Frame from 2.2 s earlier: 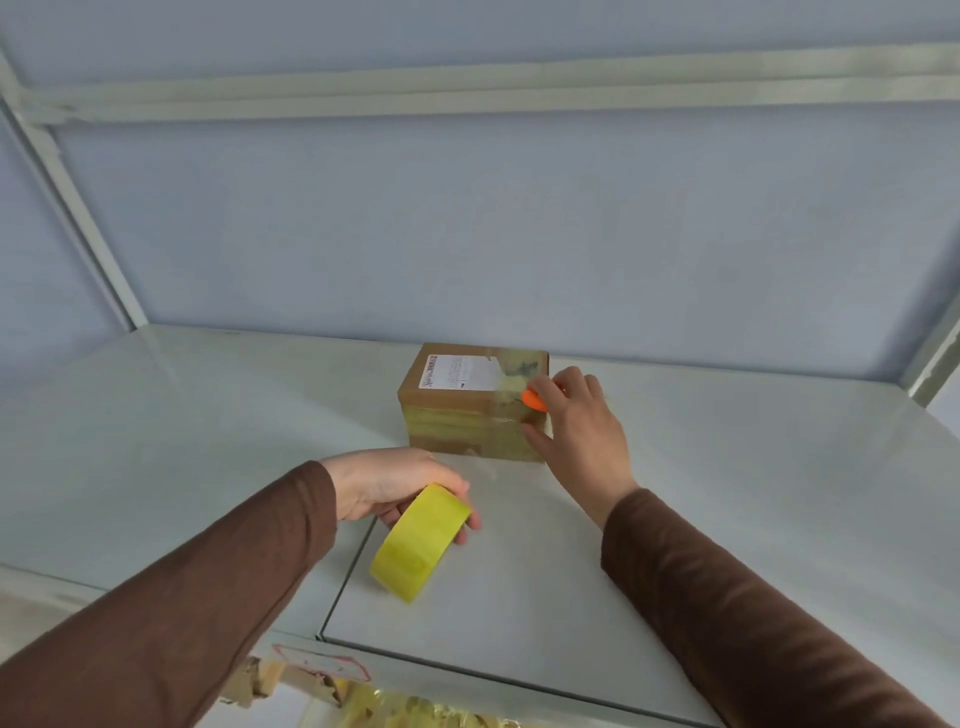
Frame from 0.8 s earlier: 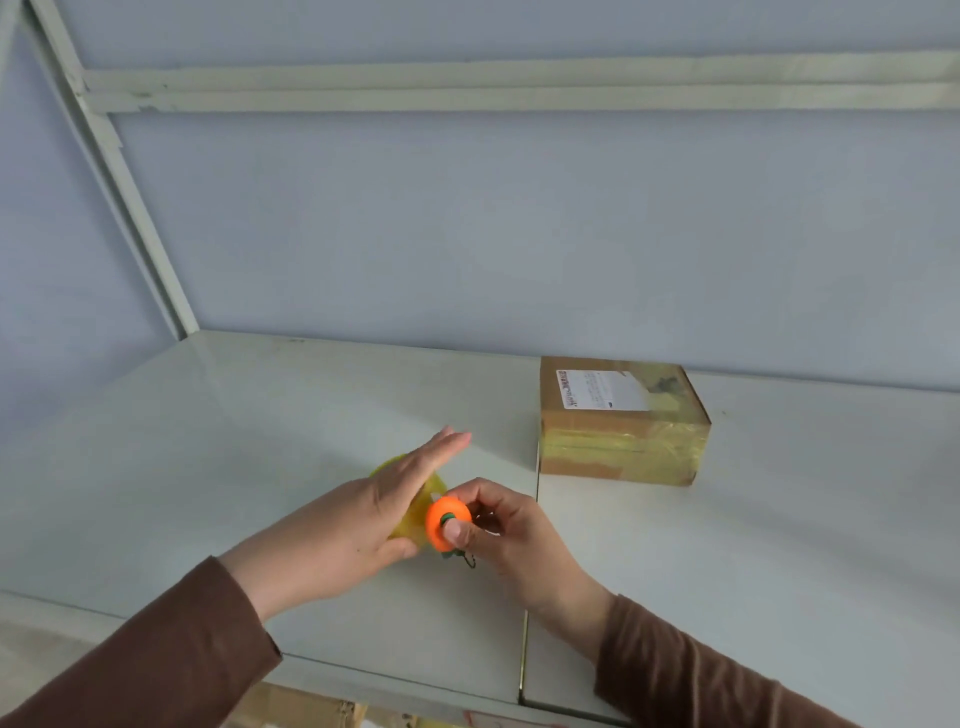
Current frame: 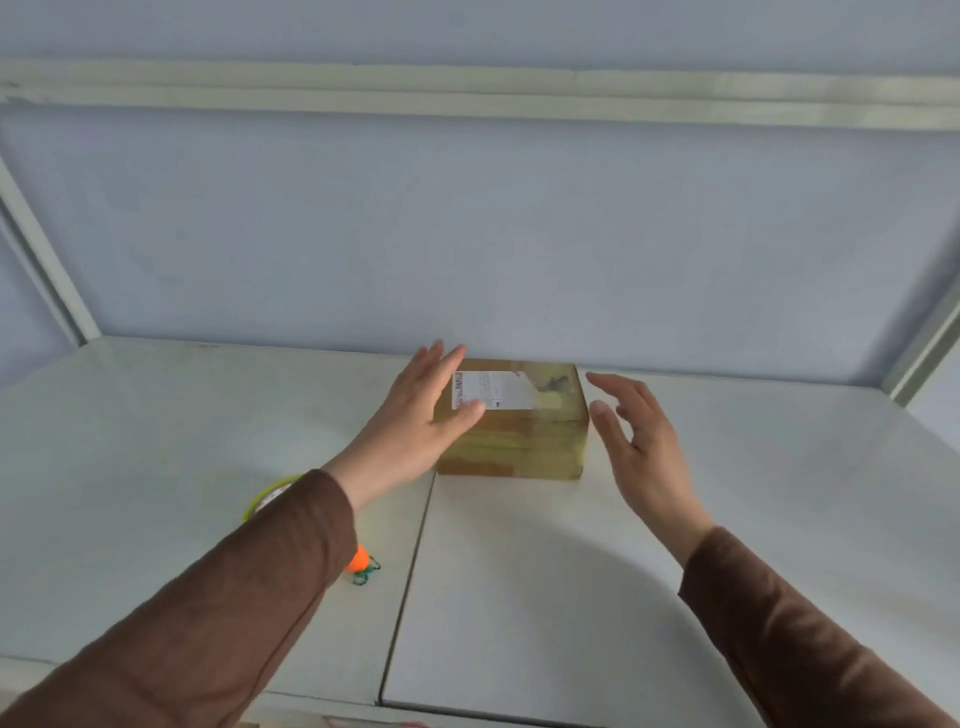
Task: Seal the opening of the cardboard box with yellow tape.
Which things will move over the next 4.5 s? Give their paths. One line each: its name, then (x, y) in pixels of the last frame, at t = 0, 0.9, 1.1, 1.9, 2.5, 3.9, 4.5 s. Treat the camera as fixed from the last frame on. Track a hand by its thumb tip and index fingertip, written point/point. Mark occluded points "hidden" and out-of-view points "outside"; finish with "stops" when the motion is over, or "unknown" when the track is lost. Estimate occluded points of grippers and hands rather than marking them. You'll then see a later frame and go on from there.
small taped cardboard box with white label: (511, 417) (567, 505) (564, 489) (576, 506) (567, 507) (573, 503) (579, 487)
left hand: (483, 401)/(467, 343) (585, 549)/(577, 431) (575, 516)/(572, 420) (501, 472)/(499, 431) (545, 457)/(518, 431) (498, 424)/(522, 451) (540, 428)/(526, 419)
right hand: (596, 401)/(587, 375) (594, 548)/(587, 438) (587, 517)/(579, 432) (665, 485)/(672, 471) (615, 460)/(629, 428) (681, 427)/(629, 443) (640, 431)/(638, 404)

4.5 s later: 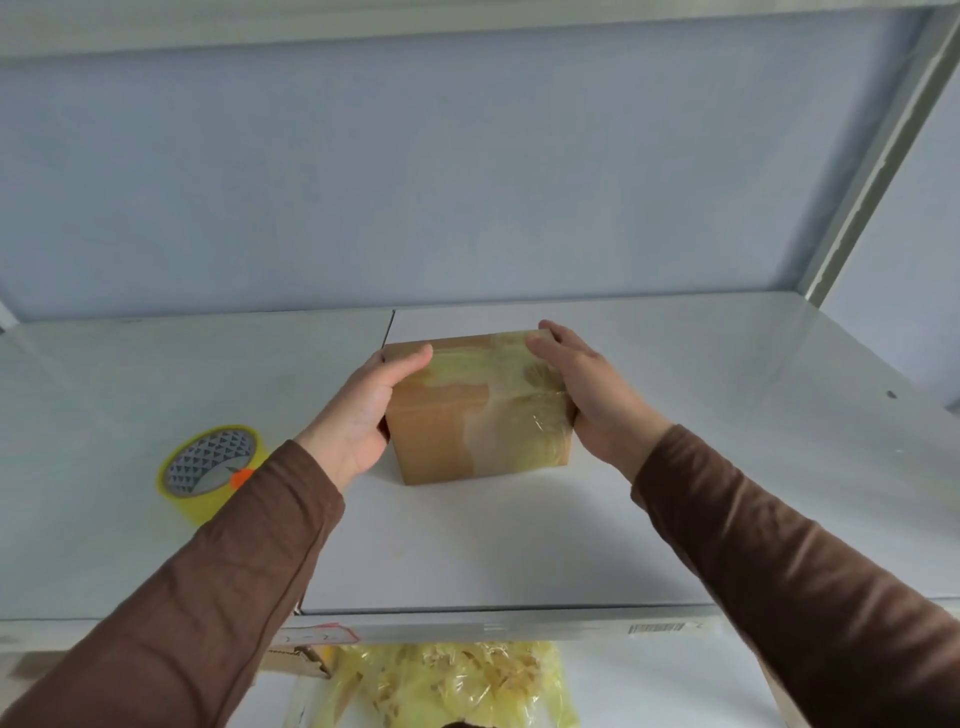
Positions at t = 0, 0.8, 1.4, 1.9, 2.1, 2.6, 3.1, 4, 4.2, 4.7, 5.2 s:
small taped cardboard box with white label: (480, 407) (499, 382) (489, 386) (489, 386) (489, 386) (489, 386) (489, 386) (489, 386) (493, 380) (487, 373) (476, 339)
roll of yellow tape: (214, 471) (214, 471) (214, 471) (235, 515) (269, 515) (374, 466) (428, 505) (491, 494) (495, 486) (512, 461) (517, 418)
orange carrot-shaped mini cutter: (243, 477) (243, 477) (243, 477) (288, 484) (311, 454) (491, 384) (486, 472) (531, 438) (531, 442) (540, 435) (547, 384)
left hand: (432, 354)/(426, 350) (495, 377)/(458, 356) (238, 517)/(250, 393) (281, 510)/(295, 489) (319, 481)/(315, 480) (388, 383)/(406, 390) (461, 267)/(472, 282) (513, 288)/(496, 263) (512, 288)/(500, 271) (483, 277)/(456, 326) (478, 367)/(469, 315)
right hand: (528, 346)/(534, 323) (493, 302)/(525, 281) (267, 492)/(293, 436) (281, 493)/(295, 474) (288, 452)/(317, 443) (450, 351)/(467, 390) (435, 441)/(421, 408) (486, 420)/(492, 375) (494, 422)/(497, 372) (504, 426)/(502, 366) (504, 382)/(493, 331)

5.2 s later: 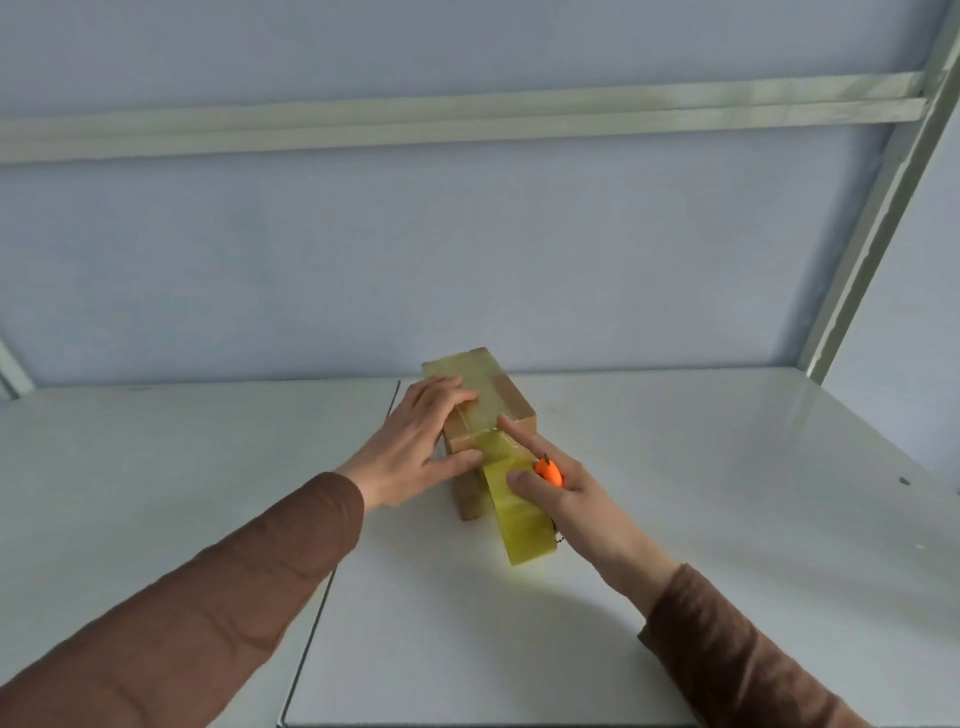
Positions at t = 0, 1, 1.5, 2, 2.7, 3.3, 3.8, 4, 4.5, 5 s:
small taped cardboard box with white label: (478, 428) (437, 408) (438, 396) (435, 397) (454, 448) (460, 432) (467, 417) (463, 424) stops
roll of yellow tape: (519, 509) (432, 314) (479, 483) (444, 393) (457, 397) (513, 555) (475, 548) (490, 549) (501, 554) (501, 548)
orange carrot-shaped mini cutter: (549, 474) (482, 298) (502, 435) (490, 414) (505, 388) (528, 494) (512, 517) (537, 514) (545, 432) (519, 444)
left hand: (480, 449)/(472, 395) (431, 399)/(422, 334) (441, 386)/(448, 328) (403, 354)/(430, 319) (416, 399)/(448, 380) (445, 402)/(466, 384) (467, 409)/(460, 368) (439, 446)/(432, 468) (492, 494)/(511, 496) (489, 483)/(508, 487)
right hand: (506, 469)/(496, 417) (442, 309)/(445, 320) (461, 435)/(472, 453) (450, 410)/(458, 346) (461, 385)/(475, 402) (494, 491)/(483, 444) (470, 512)/(462, 471) (496, 513)/(482, 490) (536, 450)/(535, 443) (522, 450)/(515, 447)

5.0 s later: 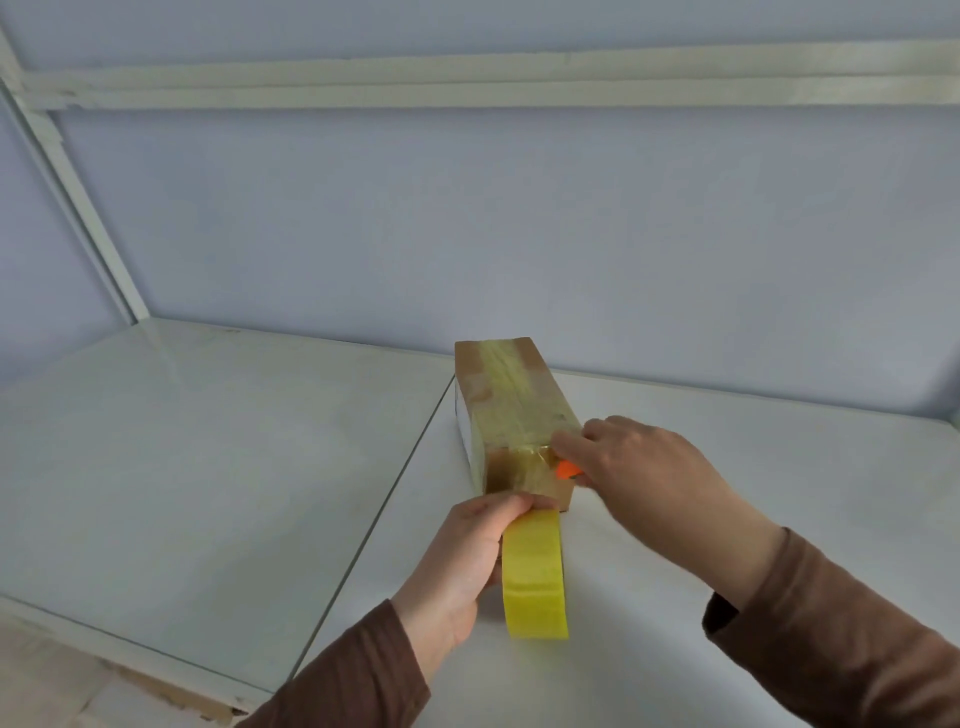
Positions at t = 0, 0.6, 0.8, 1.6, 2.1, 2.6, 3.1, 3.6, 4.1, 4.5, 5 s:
small taped cardboard box with white label: (514, 420) (514, 420) (514, 420) (514, 420) (514, 420) (511, 431) (514, 429) (557, 465) (537, 467) (541, 456) (548, 526)
roll of yellow tape: (533, 573) (440, 597) (375, 586) (308, 538) (325, 522) (294, 528) stops
orange carrot-shaped mini cutter: (570, 468) (566, 417) (451, 455) (337, 512) (317, 586) stops
left hand: (532, 496)/(553, 505) (484, 517)/(506, 535) (418, 501)/(439, 511) (336, 547)/(321, 486) (371, 540)/(370, 418) (525, 442)/(512, 408) (531, 468)/(516, 409) (581, 469)/(579, 392) (508, 417)/(494, 397) (505, 404)/(491, 391) (492, 487)/(479, 393)
right hand: (576, 467)/(568, 463) (554, 418)/(557, 405) (419, 523)/(435, 434) (357, 487)/(335, 494) (424, 471)/(398, 438) (542, 441)/(539, 422) (542, 453)/(537, 422) (653, 436)/(621, 396) (598, 412)/(602, 402) (597, 424)/(612, 402) (626, 515)/(637, 435)

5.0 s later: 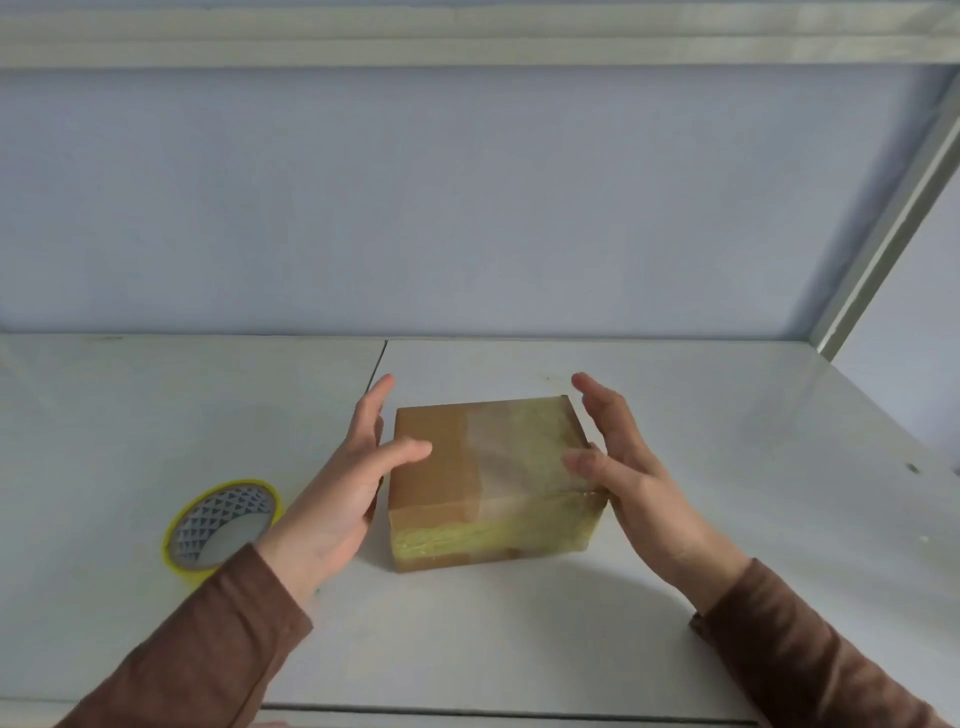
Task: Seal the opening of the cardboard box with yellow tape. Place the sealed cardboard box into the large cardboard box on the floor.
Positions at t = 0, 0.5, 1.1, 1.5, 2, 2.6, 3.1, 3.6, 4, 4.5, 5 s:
small taped cardboard box with white label: (494, 482) (493, 478) (507, 471) (507, 470) (510, 473) (508, 480) (532, 441) (527, 452) (556, 447) outside hidden
left hand: (435, 453)/(410, 365) (458, 428)/(444, 411) (462, 444)/(466, 368) (497, 472)/(506, 400) (414, 405)/(446, 415) (469, 444)/(445, 404) (467, 431)/(452, 415) (501, 450)/(511, 437) (528, 476)/(532, 428) outside/(947, 604) unknown
right hand: (563, 458)/(565, 384) (540, 431)/(547, 402) (558, 464)/(555, 394) (538, 466)/(522, 407) (608, 399)/(570, 417) (548, 439)/(561, 399) (588, 407)/(616, 434) (561, 441)/(579, 436) (579, 479)/(592, 447) outside unknown

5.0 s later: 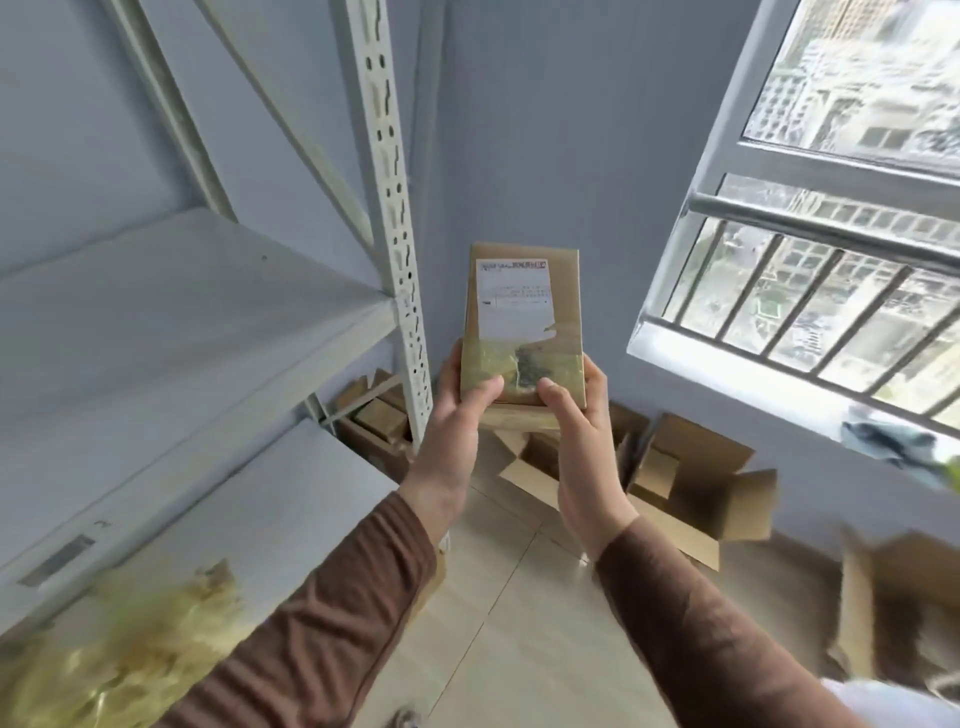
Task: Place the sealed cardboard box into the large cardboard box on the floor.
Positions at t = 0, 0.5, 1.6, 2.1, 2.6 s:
small taped cardboard box with white label: (522, 336) (595, 339) (595, 409) (568, 406) (565, 406)
left hand: (503, 377)/(487, 337) (585, 356)/(569, 336) (592, 412)/(582, 405) (559, 408)/(553, 407) (552, 408)/(548, 406)
right hand: (540, 381)/(563, 350) (604, 360)/(618, 349) (599, 429)/(605, 420) (572, 422)/(578, 416) (566, 423)/(576, 418)

